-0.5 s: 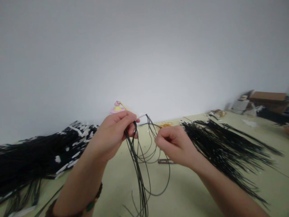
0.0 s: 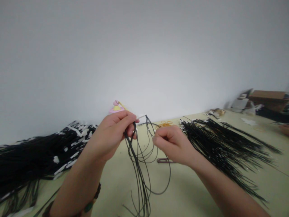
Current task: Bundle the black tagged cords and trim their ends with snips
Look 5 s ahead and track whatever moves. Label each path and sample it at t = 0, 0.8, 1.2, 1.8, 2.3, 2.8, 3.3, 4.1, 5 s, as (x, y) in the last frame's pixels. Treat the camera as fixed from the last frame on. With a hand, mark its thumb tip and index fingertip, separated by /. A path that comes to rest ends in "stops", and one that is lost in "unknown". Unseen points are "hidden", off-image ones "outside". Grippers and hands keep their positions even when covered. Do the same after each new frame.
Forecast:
black cord bundle with white connectors: (138, 154) (138, 155) (138, 155) (141, 159) (142, 157) (134, 148) (120, 140) (132, 142) (131, 150)
left hand: (138, 116)/(138, 124) (138, 116)/(139, 125) (139, 119)/(138, 127) (145, 123)/(146, 131) (143, 120)/(141, 132) (126, 109)/(128, 115) (116, 107)/(112, 113) (128, 107)/(131, 113) (130, 108)/(130, 116)
right hand: (156, 140)/(166, 148) (158, 140)/(165, 147) (158, 140)/(166, 147) (156, 134)/(156, 140) (154, 132)/(154, 138) (153, 139)/(153, 140) (151, 139)/(156, 139) (142, 155)/(138, 141) (234, 85)/(236, 81)

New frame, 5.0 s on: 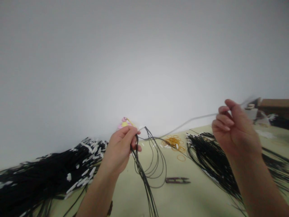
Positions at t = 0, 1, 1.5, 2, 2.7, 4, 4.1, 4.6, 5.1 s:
black cord bundle with white connectors: (142, 166) (149, 171) (149, 171) (148, 170) (147, 167) (149, 177) (149, 176) (152, 178) (154, 175)
left hand: (140, 127)/(140, 134) (149, 133)/(151, 139) (150, 133)/(152, 140) (150, 133)/(149, 143) (149, 133)/(149, 143) (156, 140)/(154, 150) (157, 140)/(155, 150) (157, 140)/(154, 151) (155, 138)/(153, 149)
right hand: (228, 105)/(227, 102) (167, 150)/(174, 161) (167, 150)/(172, 160) (166, 152)/(172, 159) (166, 154)/(171, 161) (164, 150)/(163, 155) (163, 149)/(161, 153) (163, 148)/(163, 154) (160, 151)/(160, 155)

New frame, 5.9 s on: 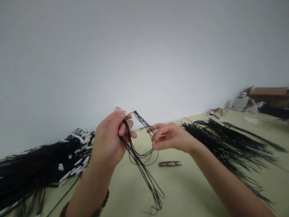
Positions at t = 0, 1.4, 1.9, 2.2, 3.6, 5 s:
black cord bundle with white connectors: (137, 154) (150, 159) (149, 159) (149, 160) (139, 152) (140, 160)
left hand: (128, 113)/(128, 120) (140, 120)/(143, 125) (141, 121)/(142, 126) (142, 123)/(141, 128) (133, 121)/(132, 127) (143, 123)/(142, 134)
right hand: (153, 151)/(154, 146) (143, 151)/(146, 152) (141, 148)/(150, 156) (141, 152)/(148, 155) (225, 90)/(220, 103) (149, 144)/(160, 156)

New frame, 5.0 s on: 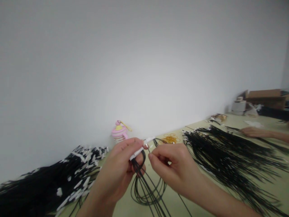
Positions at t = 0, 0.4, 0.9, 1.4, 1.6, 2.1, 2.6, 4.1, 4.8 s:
black cord bundle with white connectors: (145, 177) (147, 177) (148, 175) (152, 172) (153, 171) (152, 172) (148, 169) (155, 170) (160, 167)
left hand: (146, 138)/(145, 149) (148, 139)/(147, 150) (147, 139)/(145, 150) (151, 140)/(150, 150) (151, 141)/(152, 150) (152, 142)/(152, 153) unknown
right hand: (153, 159)/(165, 172) (155, 156)/(165, 167) (156, 154)/(163, 166) (159, 152)/(165, 165) (160, 151)/(162, 163) (158, 152)/(167, 166) (159, 154)/(164, 165) (157, 150)/(163, 162) (158, 147)/(158, 154)

